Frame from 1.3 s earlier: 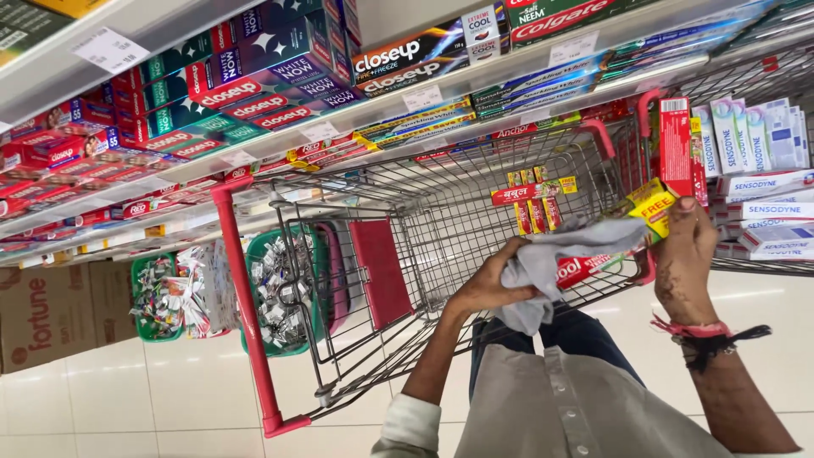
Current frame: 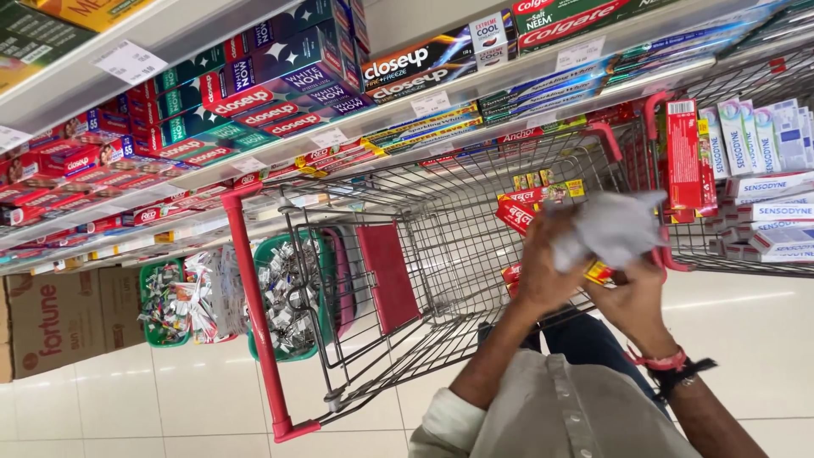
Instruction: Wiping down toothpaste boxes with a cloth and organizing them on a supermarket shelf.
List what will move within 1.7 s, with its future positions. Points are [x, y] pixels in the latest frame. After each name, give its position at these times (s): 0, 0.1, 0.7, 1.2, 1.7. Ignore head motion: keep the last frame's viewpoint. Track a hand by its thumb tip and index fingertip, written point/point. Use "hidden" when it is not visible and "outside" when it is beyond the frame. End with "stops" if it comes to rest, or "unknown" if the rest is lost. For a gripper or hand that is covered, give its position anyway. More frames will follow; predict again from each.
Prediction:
grey cloth: [610, 229] [560, 201] [500, 199] [539, 209] [453, 224]
red and yellow Babool toothpaste pack: [557, 240] [569, 246] [540, 250] [526, 238] [558, 247]
left hand: [590, 256]/[582, 217] [548, 222]/[538, 202] [452, 222]/[488, 208] [472, 225]/[506, 212] [453, 232]/[453, 230]
right hand: [579, 273]/[591, 243] [580, 273]/[595, 240] [595, 254]/[581, 246] [582, 250]/[566, 243] [615, 252]/[611, 239]

